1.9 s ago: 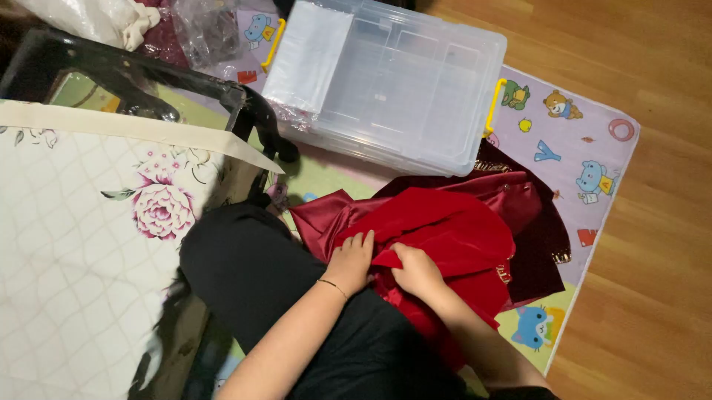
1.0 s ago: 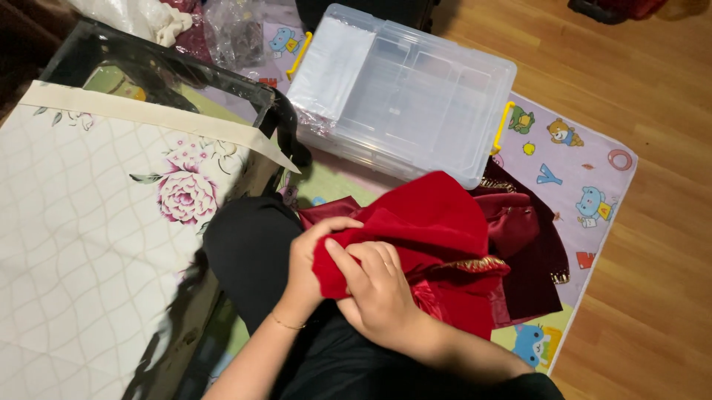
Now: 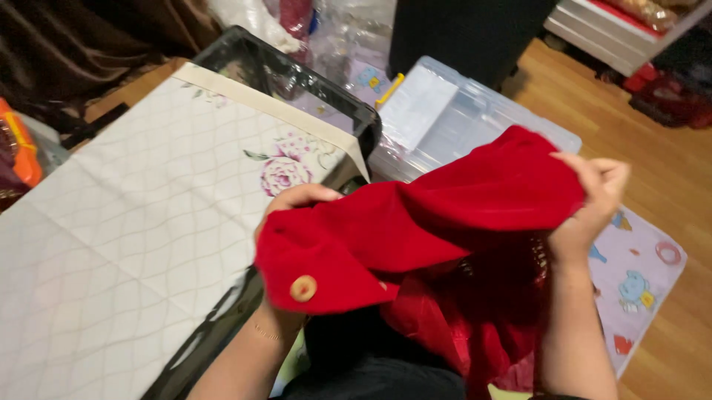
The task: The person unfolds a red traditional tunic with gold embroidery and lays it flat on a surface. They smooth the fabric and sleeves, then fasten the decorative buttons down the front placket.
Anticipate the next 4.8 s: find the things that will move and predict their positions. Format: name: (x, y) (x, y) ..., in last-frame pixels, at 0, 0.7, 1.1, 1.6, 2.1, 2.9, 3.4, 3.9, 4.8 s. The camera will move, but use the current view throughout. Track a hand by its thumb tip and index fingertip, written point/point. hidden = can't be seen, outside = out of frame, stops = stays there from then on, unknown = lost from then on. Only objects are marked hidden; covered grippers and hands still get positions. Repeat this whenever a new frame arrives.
red tunic with gold embroidery: (439, 239) (62, 323) outside (122, 334) (154, 312) (136, 323) (189, 286) (183, 279) (174, 243)
left hand: (345, 213)/(337, 189) outside outside outside outside outside (18, 274)/outside outside (43, 228)/(23, 209)
right hand: (559, 163)/(557, 152) outside outside (52, 205)/outside (223, 236)/(176, 202) outside (194, 189)/(167, 147) (267, 175)/(251, 162) (225, 165)/(238, 150)

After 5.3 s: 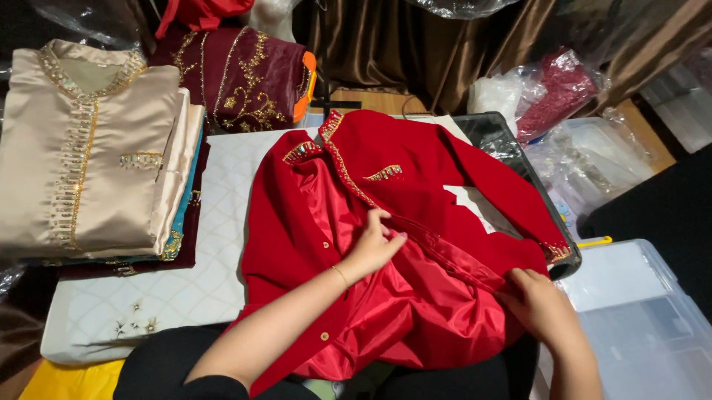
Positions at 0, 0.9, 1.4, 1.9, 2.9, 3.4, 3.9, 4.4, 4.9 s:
red tunic with gold embroidery: (395, 228) (383, 238) (372, 246) (387, 240) (370, 234) (353, 240) (365, 230) (356, 218) (330, 212)
left hand: (402, 236)/(385, 216) (372, 267)/(370, 241) (358, 270)/(337, 240) (366, 207)/(362, 208) (284, 231)/(290, 229) (233, 228)/(194, 192) (248, 266)/(239, 236) (209, 248)/(202, 212) (178, 226)/(170, 221)
right hand: (501, 298)/(511, 289) (408, 391)/(384, 348) outside/(342, 369) outside/(328, 373) (304, 253)/(316, 239) (243, 260)/(243, 256) (293, 196)/(286, 184) (274, 165)/(278, 167) (278, 116)/(277, 119)

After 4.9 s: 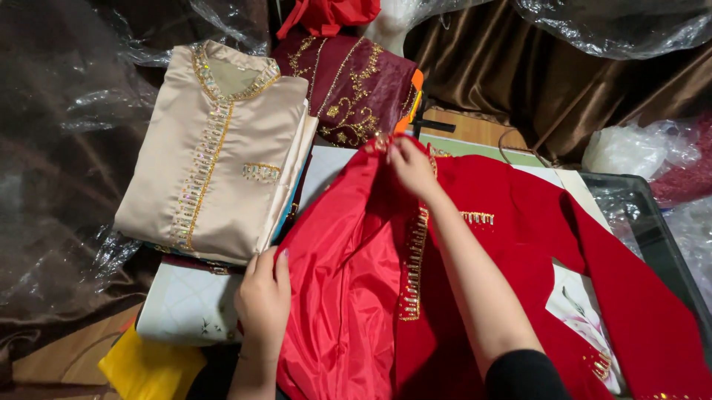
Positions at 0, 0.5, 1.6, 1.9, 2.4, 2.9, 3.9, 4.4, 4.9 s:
red tunic with gold embroidery: (434, 272) (458, 262) (444, 286) (453, 295) (483, 339) (470, 324) (460, 327) (466, 337) (470, 332)
left hand: (283, 259)/(276, 250) (299, 296)/(299, 282) (349, 345)/(361, 303) (320, 396)/(330, 344) outside (341, 385)/(348, 367) outside outside outside
right hand: (393, 150)/(389, 151) (377, 177)/(373, 179) (411, 184)/(412, 165) (447, 196)/(452, 184) (450, 387)/(439, 387) (464, 374)/(446, 373) (453, 367)/(449, 365) outside outside

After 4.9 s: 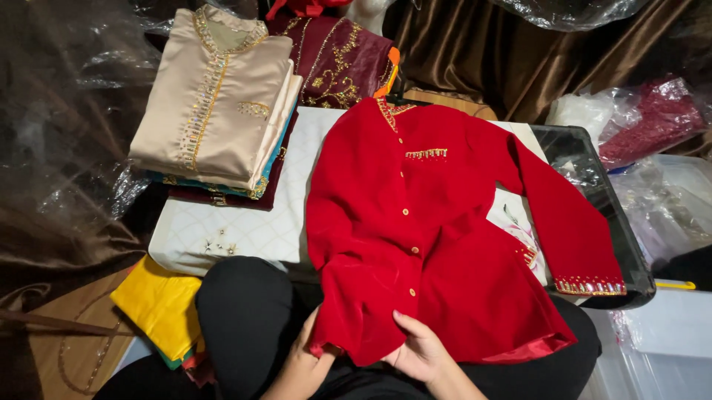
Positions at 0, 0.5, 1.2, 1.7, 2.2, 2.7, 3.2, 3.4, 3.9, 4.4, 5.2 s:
red tunic with gold embroidery: (421, 228) (416, 230) (413, 231) (414, 236) (416, 239) (430, 248) (431, 235) (433, 232) (416, 240) (442, 214) (421, 205)
left hand: (336, 349)/(325, 306) (278, 350)/(274, 301) (265, 340)/(276, 307) (369, 218)/(369, 200) (461, 195)/(462, 182) (478, 174)/(476, 171) (497, 157)/(492, 145) (465, 162)/(462, 140) (343, 189)/(326, 178) (383, 223)/(382, 225) (356, 176)/(358, 185)
right hand: (399, 316)/(374, 311) (392, 322)/(382, 317) (420, 318)/(424, 324) (497, 227)/(501, 228) (488, 241)/(499, 236) (503, 248)/(503, 245) (528, 286)/(528, 284) (540, 270)/(547, 248) (432, 197)/(436, 182) (365, 163)/(384, 109) (392, 122)/(390, 111)

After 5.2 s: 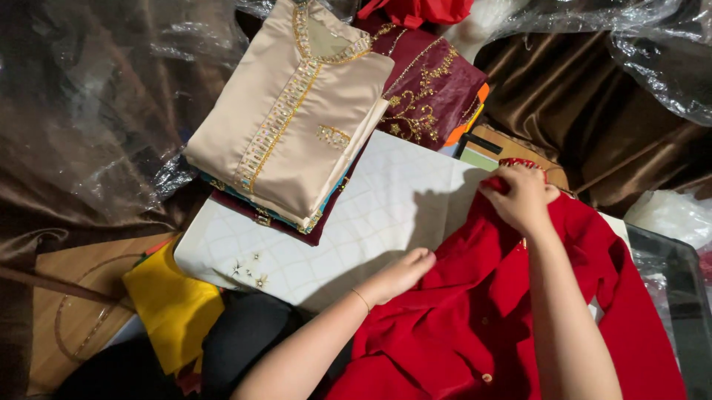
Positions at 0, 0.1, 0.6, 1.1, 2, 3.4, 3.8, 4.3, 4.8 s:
red tunic with gold embroidery: (501, 306) (508, 308) (524, 322) (525, 331) (578, 336) (469, 301) (459, 303) (444, 291) (457, 264)
left hand: (438, 254)/(430, 254) (438, 251)/(424, 255) (454, 286)/(444, 295) (450, 335)/(469, 314) (495, 373)/(496, 372) (256, 82)/(265, 52) (356, 137)/(341, 104) (371, 166)/(368, 161) (429, 124)/(426, 121)
right hand: (488, 192)/(489, 178) (498, 190)/(500, 179) (549, 209)/(556, 201) (605, 225)/(616, 217) outside (451, 196)/(459, 165) (492, 214)/(485, 203) (504, 203)/(514, 195) (543, 198)/(557, 187)

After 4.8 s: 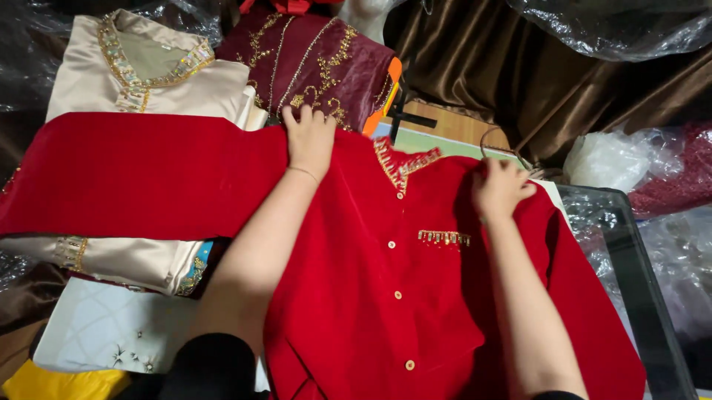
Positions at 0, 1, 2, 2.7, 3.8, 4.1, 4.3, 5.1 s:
red tunic with gold embroidery: (400, 272) (416, 298) (389, 316) (384, 337) (382, 353) (376, 354) (373, 365) (388, 322)
left hand: (332, 128)/(329, 124) (332, 316)/(340, 297) outside (210, 398)/(209, 399) outside outside outside outside
right hand: (475, 177)/(485, 162) (367, 282)/(346, 258) (330, 331)/(320, 303) outside outside outside outside outside

